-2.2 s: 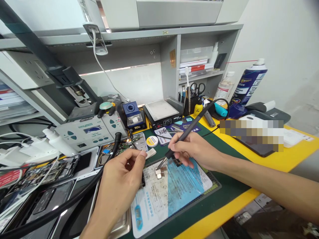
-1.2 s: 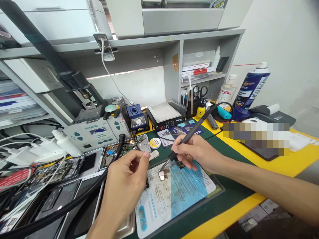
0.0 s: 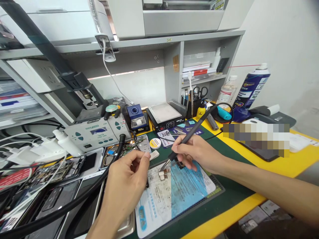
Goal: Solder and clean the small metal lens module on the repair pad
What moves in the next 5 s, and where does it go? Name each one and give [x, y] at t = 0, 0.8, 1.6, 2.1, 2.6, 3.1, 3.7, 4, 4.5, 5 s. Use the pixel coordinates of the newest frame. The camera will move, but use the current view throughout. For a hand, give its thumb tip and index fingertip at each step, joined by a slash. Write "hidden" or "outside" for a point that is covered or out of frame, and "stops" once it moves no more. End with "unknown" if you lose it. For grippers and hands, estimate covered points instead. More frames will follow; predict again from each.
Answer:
black soldering iron: [188, 137] [187, 138] [187, 138] [188, 138] [191, 133] [196, 146] [195, 150] [194, 151] [194, 153] [195, 154]
right hand: [172, 149]/[176, 151] [172, 148]/[177, 151] [173, 150]/[176, 152] [171, 148]/[176, 151] [175, 139]/[180, 144] [179, 155]/[181, 153] [181, 161]/[180, 158] [181, 162]/[180, 159] [180, 165]/[179, 162] [180, 166]/[178, 163]

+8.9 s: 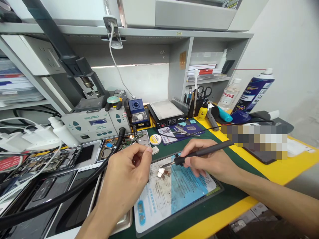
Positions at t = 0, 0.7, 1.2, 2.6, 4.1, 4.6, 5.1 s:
black soldering iron: [201, 153] [201, 153] [202, 154] [202, 152] [200, 146] [198, 147] [198, 146]
right hand: [185, 162]/[183, 160] [185, 163]/[183, 160] [185, 163]/[182, 160] [184, 156]/[187, 160] [184, 151]/[188, 152] [181, 152]/[190, 159] [180, 154]/[190, 158]

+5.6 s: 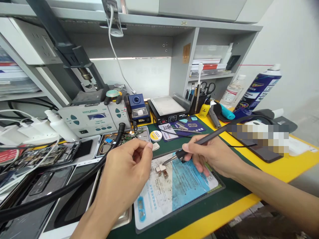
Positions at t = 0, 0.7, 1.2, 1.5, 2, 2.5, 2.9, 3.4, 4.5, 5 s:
black soldering iron: [200, 143] [202, 140] [205, 142] [205, 142] [207, 139] [213, 137] [213, 137] [211, 136] [218, 133] [204, 129]
left hand: [155, 145]/[152, 156] [154, 144]/[150, 155] [154, 144]/[150, 154] [154, 144]/[150, 154] [143, 137]/[141, 143] [138, 136]/[132, 145] [148, 143]/[136, 157] [116, 142]/[113, 151] [167, 175]/[164, 171] [163, 174]/[162, 174]
right hand: [182, 151]/[191, 156] [184, 147]/[196, 152] [191, 154]/[187, 149] [193, 155]/[187, 149] [194, 150]/[189, 146] [197, 150]/[191, 145] [197, 150]/[190, 145] [196, 147]/[190, 142] [199, 138]/[199, 138] [186, 137]/[199, 144]

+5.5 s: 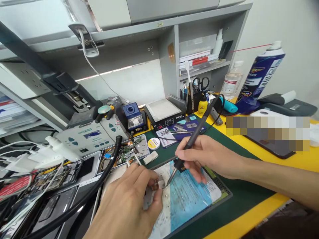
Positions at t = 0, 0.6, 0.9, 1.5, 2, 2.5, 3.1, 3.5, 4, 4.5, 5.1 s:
left hand: [155, 187]/[157, 186] [156, 186]/[159, 185] [157, 186]/[160, 181] [157, 186]/[160, 182] [158, 188]/[160, 184] [158, 189]/[159, 185] [159, 189]/[158, 185] [160, 188]/[156, 184] [158, 189]/[155, 184] [158, 187]/[155, 181] [158, 188]/[159, 177]
right hand: [175, 154]/[182, 160] [179, 163]/[179, 162] [178, 163]/[179, 162] [179, 164]/[180, 164] [178, 163]/[180, 164] [176, 162]/[181, 163] stops

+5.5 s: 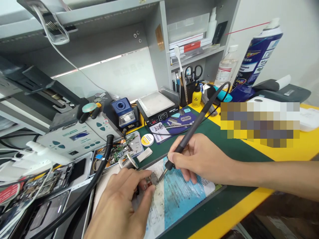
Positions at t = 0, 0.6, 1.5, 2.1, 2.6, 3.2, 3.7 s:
black soldering iron: [185, 140] [186, 140] [186, 140] [195, 154] [211, 194] stops
left hand: [152, 186]/[151, 178] [152, 187]/[151, 180] [153, 187]/[147, 186] stops
right hand: [169, 158]/[173, 162] [170, 158]/[173, 161] [169, 156]/[174, 160] [175, 166]/[175, 165] [182, 187]/[174, 190] [182, 189]/[175, 189] [182, 185]/[174, 187]

